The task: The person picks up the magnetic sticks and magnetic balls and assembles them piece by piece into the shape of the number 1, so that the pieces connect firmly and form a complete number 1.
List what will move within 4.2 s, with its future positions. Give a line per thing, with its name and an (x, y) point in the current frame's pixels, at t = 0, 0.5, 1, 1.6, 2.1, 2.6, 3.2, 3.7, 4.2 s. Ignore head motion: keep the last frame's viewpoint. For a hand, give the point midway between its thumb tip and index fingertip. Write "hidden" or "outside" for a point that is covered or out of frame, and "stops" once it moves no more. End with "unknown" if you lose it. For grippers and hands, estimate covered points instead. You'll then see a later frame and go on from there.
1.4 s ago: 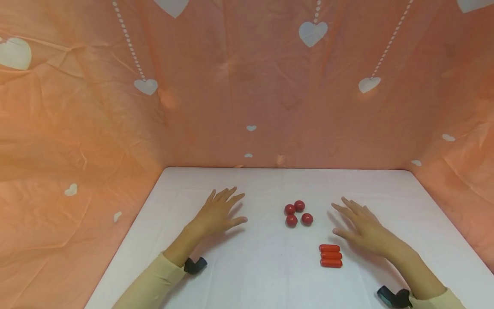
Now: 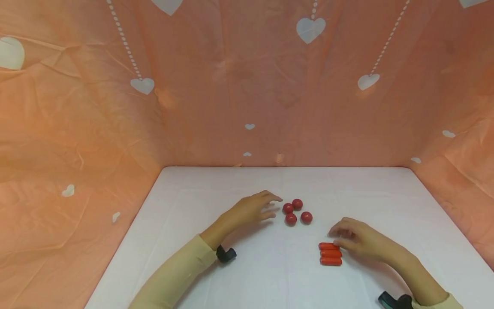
red magnetic ball: (288, 209) (288, 209) (288, 208) (286, 207) (285, 208) (281, 206) (275, 204) (269, 202) (267, 203)
red magnetic stick: (329, 246) (329, 246) (329, 246) (328, 244) (325, 244) (324, 239) (315, 230) (308, 219) (297, 217)
left hand: (276, 209) (282, 208) (286, 210) (284, 209) (282, 208) (279, 208) (273, 205) (267, 205) (265, 204)
right hand: (328, 242) (327, 244) (325, 244) (323, 243) (321, 245) (322, 242) (314, 232) (304, 219) (293, 219)

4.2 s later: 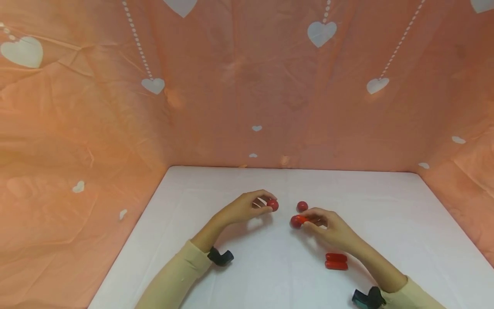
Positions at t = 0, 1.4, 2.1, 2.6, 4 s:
red magnetic stick: (303, 220) (283, 217) (281, 217) stops
right hand: (299, 222) (281, 222) (286, 219) (294, 217) (293, 224)

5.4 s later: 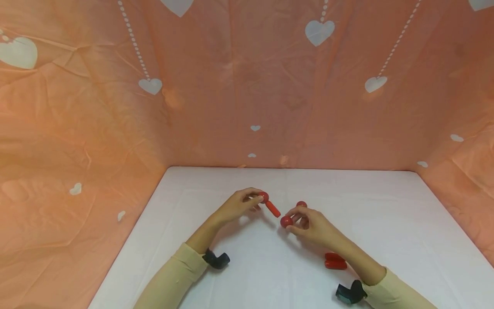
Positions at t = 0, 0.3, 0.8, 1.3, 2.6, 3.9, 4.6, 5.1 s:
red magnetic ball: (263, 197) (263, 198) (264, 198) (263, 201) (262, 210) (258, 212) (255, 207) (254, 203)
red magnetic ball: (286, 222) (285, 222) (284, 221) (285, 221) (285, 221) (281, 225) (274, 222) (272, 219)
red magnetic stick: (272, 209) (272, 209) (274, 210) (274, 210) (273, 215) (271, 220) (267, 216) (264, 213)
left hand: (262, 198) (262, 198) (263, 200) (262, 202) (263, 208) (278, 226) (274, 223) (272, 220)
right hand: (283, 225) (283, 225) (282, 225) (283, 223) (283, 225) (282, 228) (287, 223) (303, 228)

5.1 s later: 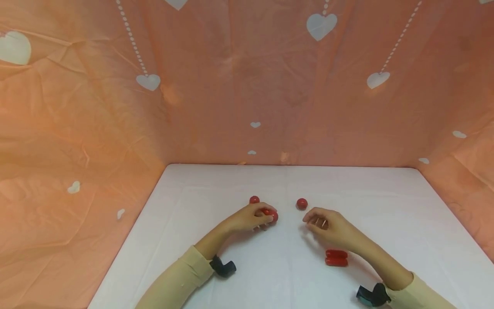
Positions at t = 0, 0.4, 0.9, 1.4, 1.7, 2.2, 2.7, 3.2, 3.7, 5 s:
red magnetic stick: (337, 254) (337, 254) (337, 254) (334, 254) (333, 253) (328, 242) (315, 233) (308, 226) (299, 225) (286, 227)
right hand: (304, 226) (318, 232) (329, 249) (333, 254) (332, 254) (325, 246) (311, 235) (305, 230) (297, 229) (285, 230)

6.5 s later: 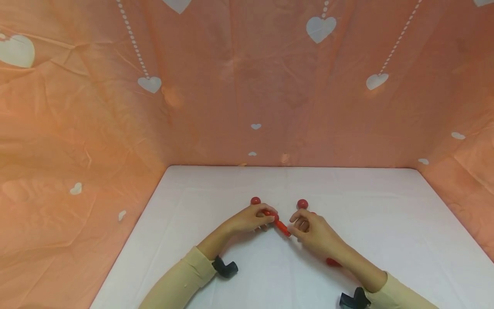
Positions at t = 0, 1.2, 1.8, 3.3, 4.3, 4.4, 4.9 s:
red magnetic ball: (312, 217) (312, 217) (312, 217) (306, 219) (297, 235) (296, 235) (292, 233)
right hand: (287, 228) (307, 217) (307, 219) (303, 221) (295, 238) (294, 238) (289, 238)

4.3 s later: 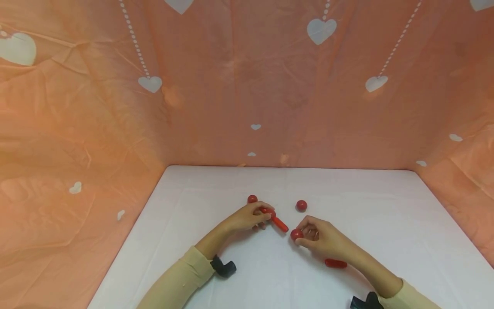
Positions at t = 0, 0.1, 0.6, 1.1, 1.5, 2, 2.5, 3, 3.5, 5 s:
right hand: (294, 239) (293, 239) (288, 238) (288, 237) (290, 237) (296, 239) (310, 243) (324, 252) (327, 262) (326, 259)

